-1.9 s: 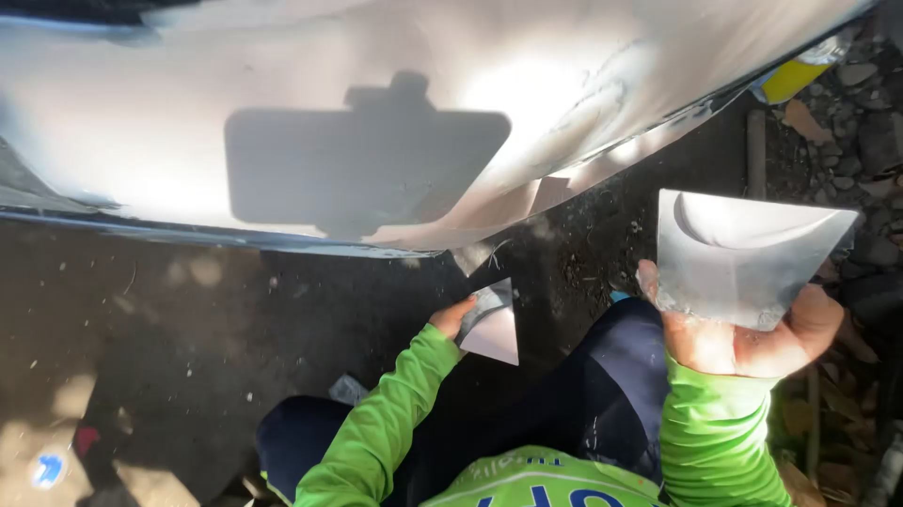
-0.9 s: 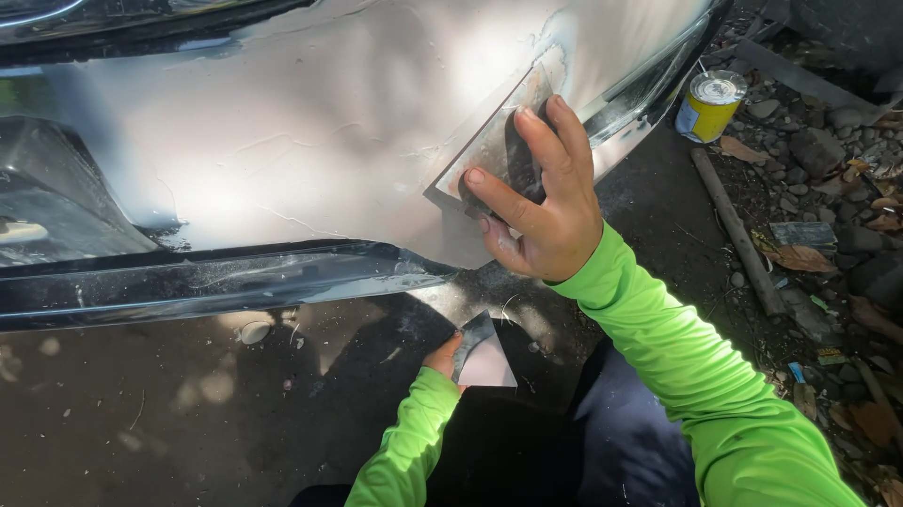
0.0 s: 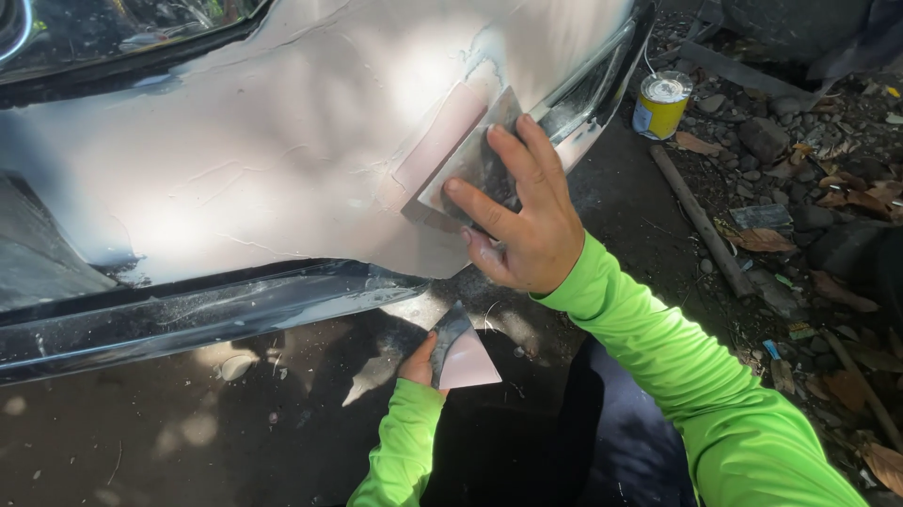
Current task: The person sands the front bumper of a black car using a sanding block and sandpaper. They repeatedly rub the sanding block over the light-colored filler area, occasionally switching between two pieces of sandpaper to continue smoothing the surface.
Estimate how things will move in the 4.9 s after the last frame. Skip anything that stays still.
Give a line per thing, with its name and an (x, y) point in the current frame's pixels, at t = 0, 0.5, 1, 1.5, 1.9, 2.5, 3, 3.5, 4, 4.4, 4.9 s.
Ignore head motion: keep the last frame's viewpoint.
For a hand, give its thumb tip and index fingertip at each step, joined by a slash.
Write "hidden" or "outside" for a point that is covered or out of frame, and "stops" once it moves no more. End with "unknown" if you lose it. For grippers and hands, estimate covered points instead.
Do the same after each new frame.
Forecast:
metal putty spreader with pink filler: (477, 162) (456, 140) (451, 160) (465, 170) (450, 151) (435, 147) (498, 237) (473, 295) (453, 343) (466, 360) (497, 317)
triangular metal putty blade with pink filler: (461, 352) (465, 352) (466, 346) (463, 347) (462, 348) (464, 345) (466, 346) (451, 344) (441, 335) (428, 357) (430, 359)
left hand: (432, 333)/(443, 332) (433, 333)/(441, 332) (433, 326)/(442, 327) (430, 326)/(440, 328) (429, 327)/(437, 328) (431, 325)/(441, 327) (434, 329)/(443, 328) (419, 334)/(428, 327) (438, 365)/(434, 342) (409, 361)/(421, 347) (409, 359)/(408, 345)
right hand: (478, 230)/(453, 187) (458, 202)/(431, 159) (453, 224)/(427, 181) (469, 231)/(436, 186) (445, 214)/(414, 172) (440, 214)/(406, 173) (507, 284)/(490, 240) (512, 360)/(490, 330) (474, 397)/(452, 373) (498, 397)/(465, 379) (518, 366)/(488, 335)

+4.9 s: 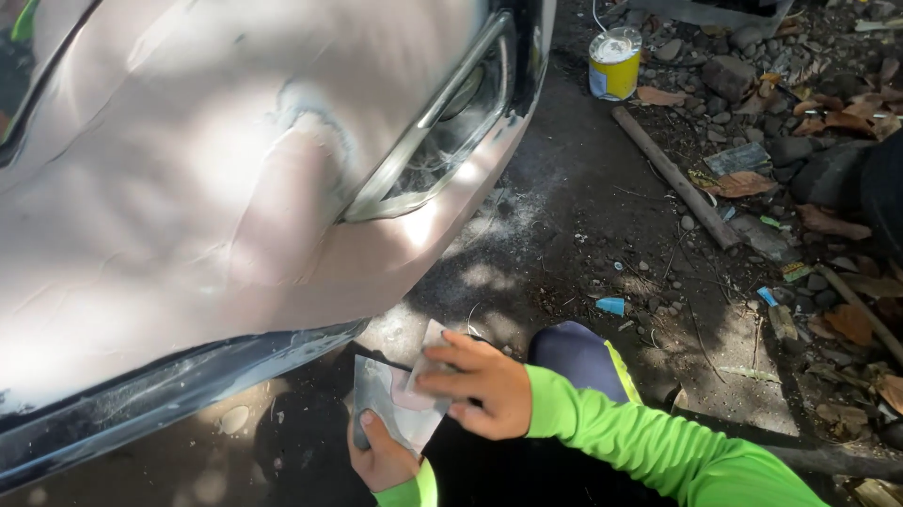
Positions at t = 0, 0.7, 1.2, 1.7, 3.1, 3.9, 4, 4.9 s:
metal putty spreader with pink filler: (433, 363) (479, 362) (491, 336) (321, 178) (340, 146) (345, 162) (331, 166) (322, 194)
triangular metal putty blade with pink filler: (392, 406) (346, 428) (406, 407) (441, 406) (434, 410) (433, 406) stops
left hand: (367, 413)/(369, 395) (305, 432)/(323, 410) (366, 399)/(385, 379) (402, 396)/(414, 388) (394, 400)/(407, 394) (395, 397)/(406, 391) stops
right hand: (463, 411)/(425, 385) (507, 345)/(463, 331) (527, 317)/(480, 298) (356, 250)/(301, 216) (366, 218)/(308, 171) (373, 222)/(312, 181) (365, 230)/(301, 189) (342, 249)/(288, 228)

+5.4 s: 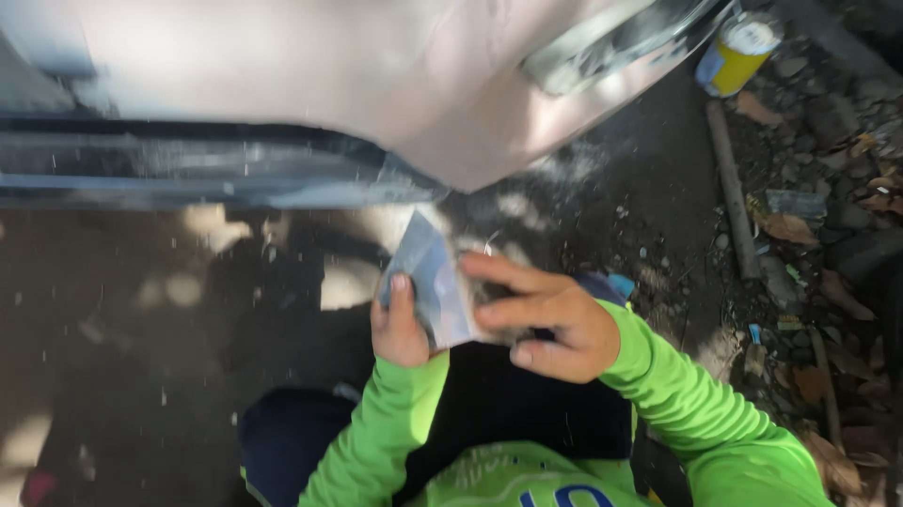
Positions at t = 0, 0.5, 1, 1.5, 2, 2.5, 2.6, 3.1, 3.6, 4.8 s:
metal putty spreader with pink filler: (487, 300) (495, 257) (486, 303) (475, 292) (555, 167) (473, 47) (470, 53) (506, 85) (466, 298) (478, 117)
triangular metal putty blade with pink filler: (429, 284) (457, 285) (441, 289) (424, 283) (381, 272) (389, 272) (391, 273) (393, 276) (411, 287) (410, 282)
left hand: (398, 276)/(416, 254) (432, 305)/(424, 277) (408, 286)/(413, 265) (402, 302)/(392, 280) (337, 283)/(340, 260) (348, 278)/(358, 255) (351, 277)/(360, 255) (355, 279)/(364, 258) (377, 281)/(393, 261) (366, 276)/(383, 257)
right hand: (519, 342)/(483, 298) (509, 314)/(482, 279) (514, 347)/(483, 321) (491, 337)/(467, 306) (551, 231)/(557, 160) (472, 120)/(440, 70) (468, 123)/(438, 72) (476, 147)/(461, 111) (495, 329)/(468, 290) (461, 184)/(426, 129)

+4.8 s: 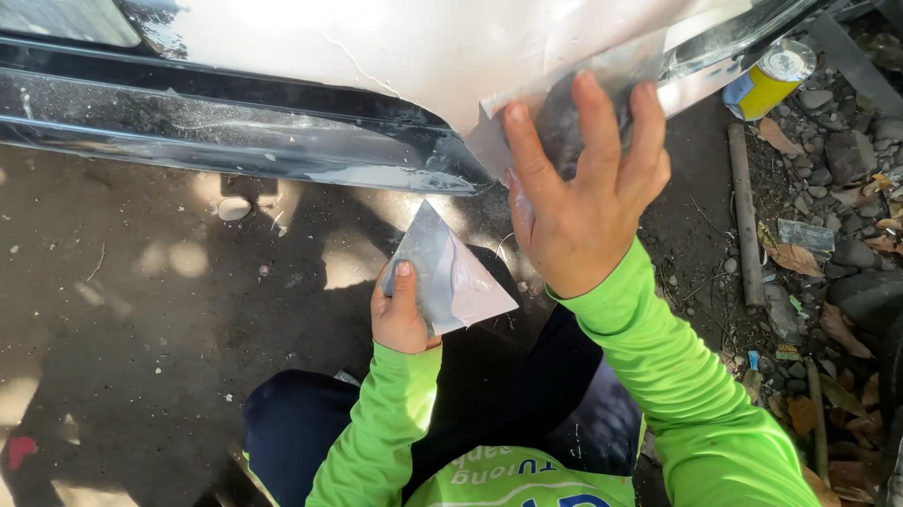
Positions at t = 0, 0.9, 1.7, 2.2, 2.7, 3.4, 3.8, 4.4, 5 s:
metal putty spreader with pink filler: (567, 110) (488, 281) hidden hidden hidden hidden hidden hidden hidden
triangular metal putty blade with pink filler: (447, 275) (401, 268) hidden hidden hidden hidden hidden hidden hidden
left hand: (404, 264)/(420, 246) (351, 264)/(361, 235) unknown
right hand: (532, 178)/(513, 115) (515, 322)/(486, 299) unknown

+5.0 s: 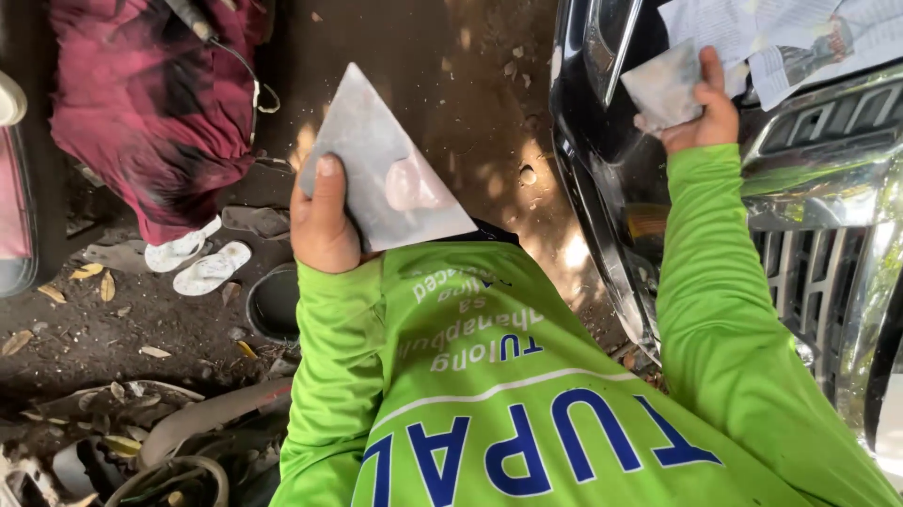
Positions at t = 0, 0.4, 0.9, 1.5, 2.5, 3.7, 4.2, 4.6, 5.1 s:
metal putty spreader with pink filler: (665, 87) (817, 73) (861, 121) (796, 307) outside outside (744, 497) (727, 451) (703, 429)
triangular metal putty blade with pink filler: (378, 169) (397, 61) (375, 4) (611, 230) (774, 477) (755, 477) (686, 448) (630, 400) (584, 339)
left hand: (325, 162)/(341, 133) (341, 28)/(365, 24) outside (600, 178)/(607, 189) (773, 474)/(779, 460) (777, 473)/(768, 460) (699, 436)/(690, 431) (637, 390)/(632, 386) (592, 330)/(588, 325)
right hand: (697, 93)/(703, 49) (852, 103)/(846, 67) outside/(901, 132) (806, 371)/(830, 307) outside outside outside/(748, 489) (732, 468)/(731, 447) (693, 435)/(709, 428)

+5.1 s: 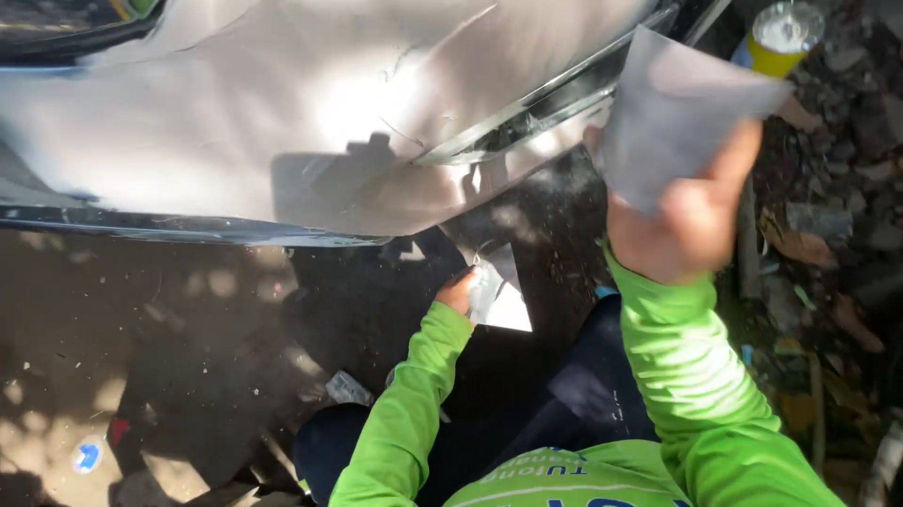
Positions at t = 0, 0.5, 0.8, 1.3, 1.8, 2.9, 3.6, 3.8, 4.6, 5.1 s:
metal putty spreader with pink filler: (680, 120) (539, 31) (531, 27) (576, 10) outside outside outside outside (604, 256) (562, 292)
triangular metal putty blade with pink filler: (497, 293) (492, 283) (493, 285) (488, 284) (487, 287) (484, 290) (484, 291) (491, 290) (515, 273) (498, 269)
left hand: (474, 267)/(478, 268) (465, 264)/(469, 262) (466, 266)/(471, 264) (461, 267)/(466, 264) (460, 268)/(468, 267) (458, 273)/(463, 269) (458, 272)/(462, 268) (466, 271)/(470, 268) (479, 276)/(479, 252) (495, 295)/(488, 269)
right hand: (680, 185)/(700, 90) (507, 114)/(501, 47) (508, 105)/(498, 41) (546, 81)/(545, 18) (589, 59)/outside (664, 25)/outside (698, 37)/outside (675, 14)/outside (613, 296)/(590, 258) (584, 339)/(557, 324)

